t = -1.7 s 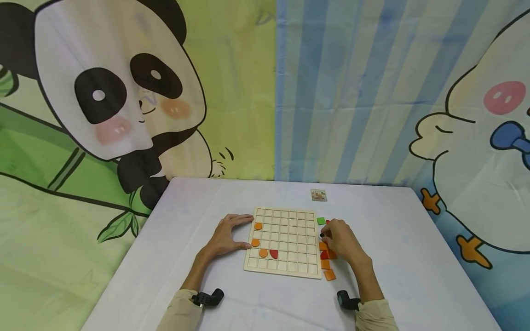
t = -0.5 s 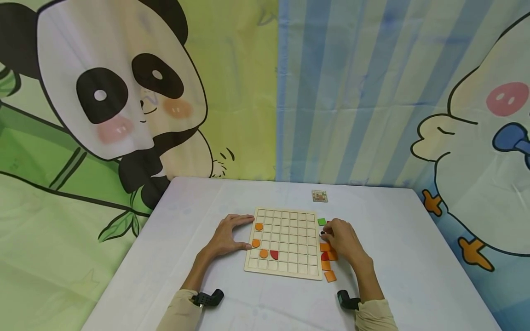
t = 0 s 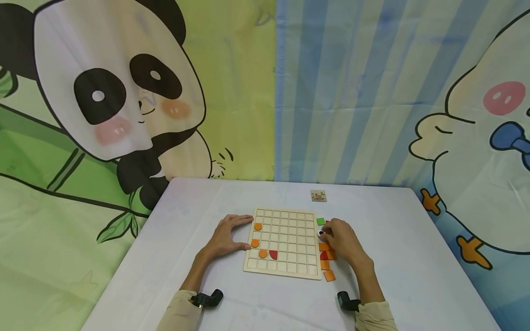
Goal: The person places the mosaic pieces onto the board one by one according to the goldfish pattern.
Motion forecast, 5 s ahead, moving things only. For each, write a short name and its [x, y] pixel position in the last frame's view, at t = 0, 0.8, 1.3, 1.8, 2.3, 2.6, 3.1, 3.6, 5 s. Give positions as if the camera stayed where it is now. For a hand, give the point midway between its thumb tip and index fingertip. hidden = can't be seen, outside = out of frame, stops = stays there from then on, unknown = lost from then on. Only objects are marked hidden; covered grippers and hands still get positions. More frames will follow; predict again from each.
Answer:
white eye tile with black dot: [321, 234] [314, 236] [310, 237] [306, 237] [303, 238] [300, 239] [297, 240] [293, 240] [278, 244]
right hand: [320, 235] [311, 239] [307, 240] [304, 240] [301, 241] [298, 242] [294, 243] [290, 244] [274, 247]

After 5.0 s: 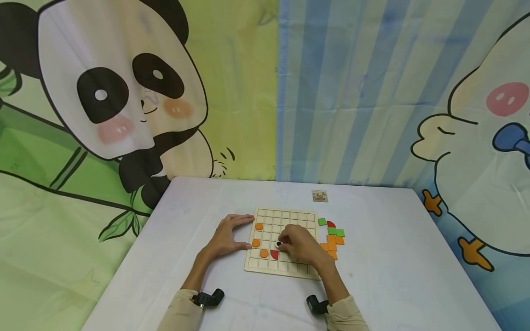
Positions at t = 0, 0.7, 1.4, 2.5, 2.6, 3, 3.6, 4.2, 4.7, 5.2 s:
right hand: [275, 247] [272, 246] [272, 247] [302, 244] [304, 244] [311, 246] [319, 247] [321, 245] [323, 244] [326, 245]

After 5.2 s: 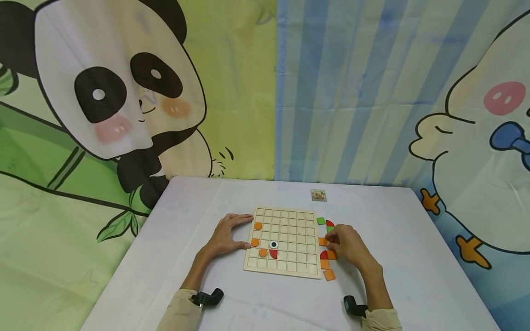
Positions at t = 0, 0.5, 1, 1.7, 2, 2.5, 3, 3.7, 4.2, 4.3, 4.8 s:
orange square tile: [323, 242] [322, 242] [323, 242] [323, 243] [323, 243] [321, 242] [317, 242] [312, 241] [306, 240] [305, 240] [300, 240]
right hand: [325, 244] [325, 244] [325, 244] [326, 245] [325, 245] [322, 245] [318, 244] [313, 244] [309, 243] [308, 243] [302, 244]

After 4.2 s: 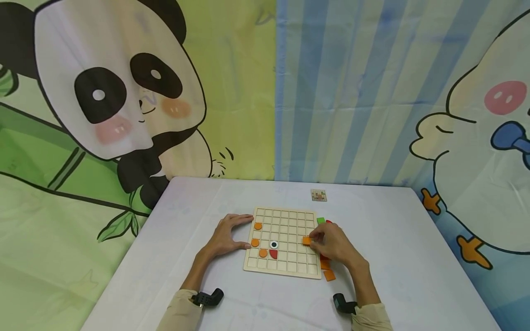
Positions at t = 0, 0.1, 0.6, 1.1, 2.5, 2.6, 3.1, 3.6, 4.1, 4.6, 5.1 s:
orange square tile: [306, 240] [305, 240] [300, 240] [295, 240] [284, 238] [283, 238] [280, 237] [277, 235] stops
right hand: [309, 243] [308, 243] [303, 244] [297, 243] [284, 241] [284, 241] [281, 239] [278, 238] stops

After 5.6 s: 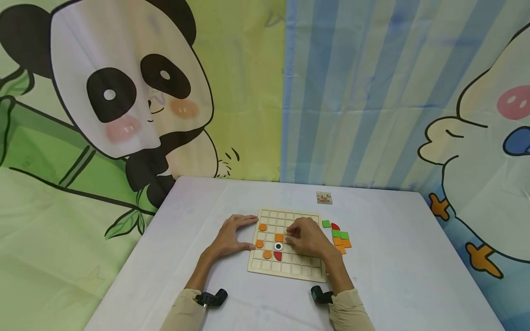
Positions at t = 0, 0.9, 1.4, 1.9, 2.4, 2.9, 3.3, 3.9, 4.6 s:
right hand: [284, 238] [304, 233] [315, 231] [326, 229] [331, 228] [332, 228] [333, 226] [337, 226] [339, 225]

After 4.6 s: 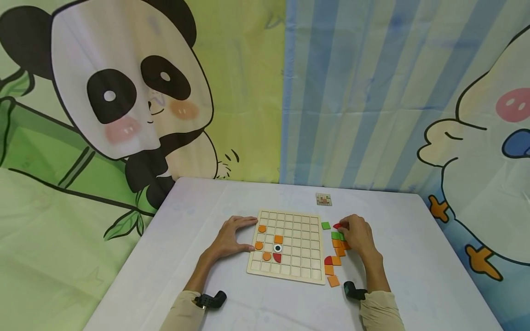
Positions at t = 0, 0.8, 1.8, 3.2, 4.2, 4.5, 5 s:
red quarter-circle tile: [338, 226] [337, 226] [327, 226] [310, 229] [299, 230] [297, 230] [294, 230]
right hand: [338, 227] [338, 226] [326, 227] [310, 231] [298, 231] [295, 231] [293, 232]

